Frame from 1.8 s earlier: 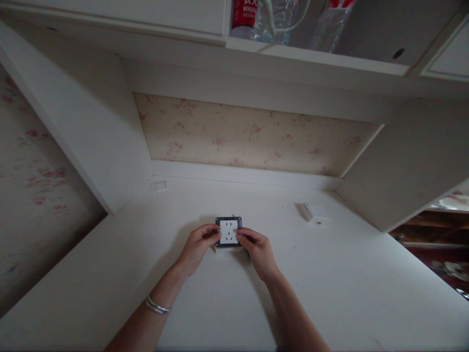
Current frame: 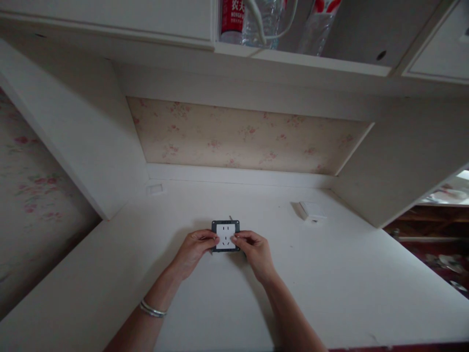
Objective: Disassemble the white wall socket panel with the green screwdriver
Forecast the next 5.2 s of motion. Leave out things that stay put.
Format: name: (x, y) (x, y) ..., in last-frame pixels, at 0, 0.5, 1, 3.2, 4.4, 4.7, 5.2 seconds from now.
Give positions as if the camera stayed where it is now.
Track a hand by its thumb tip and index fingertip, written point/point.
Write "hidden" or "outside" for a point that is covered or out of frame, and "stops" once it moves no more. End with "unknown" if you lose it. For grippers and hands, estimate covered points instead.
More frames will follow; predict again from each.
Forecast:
white socket panel with dark frame: (225, 236) (227, 234) (226, 235) (179, 191) (174, 183) stops
left hand: (220, 239)/(219, 237) (221, 237)/(221, 234) (221, 237)/(218, 237) (176, 190)/(173, 189) (211, 203)/(211, 201) (231, 233)/(234, 239) (207, 203)/(208, 205)
right hand: (233, 238)/(235, 237) (234, 237)/(235, 236) (233, 238)/(233, 237) (237, 236)/(235, 229) (239, 232)/(245, 237) (234, 237)/(241, 243) (226, 243)/(231, 247)

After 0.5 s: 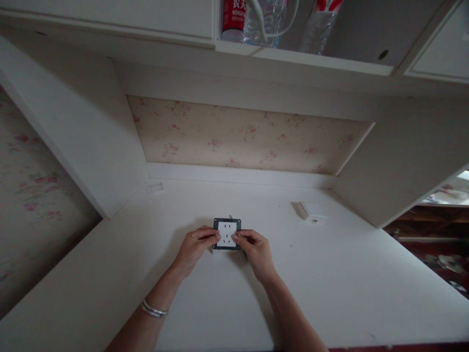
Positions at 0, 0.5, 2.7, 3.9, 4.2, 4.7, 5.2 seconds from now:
white socket panel with dark frame: (227, 234) (226, 234) (180, 190) (174, 182) stops
left hand: (221, 237)/(222, 234) (221, 236)/(219, 236) (176, 189)/(173, 189) (211, 202)/(211, 201) (231, 232)/(234, 239) (208, 202)/(208, 204) unknown
right hand: (234, 237)/(235, 235) (233, 237)/(234, 236) (237, 235)/(235, 229) (239, 231)/(245, 236) (235, 236)/(241, 243) (226, 242)/(231, 246) (219, 249)/(224, 251)

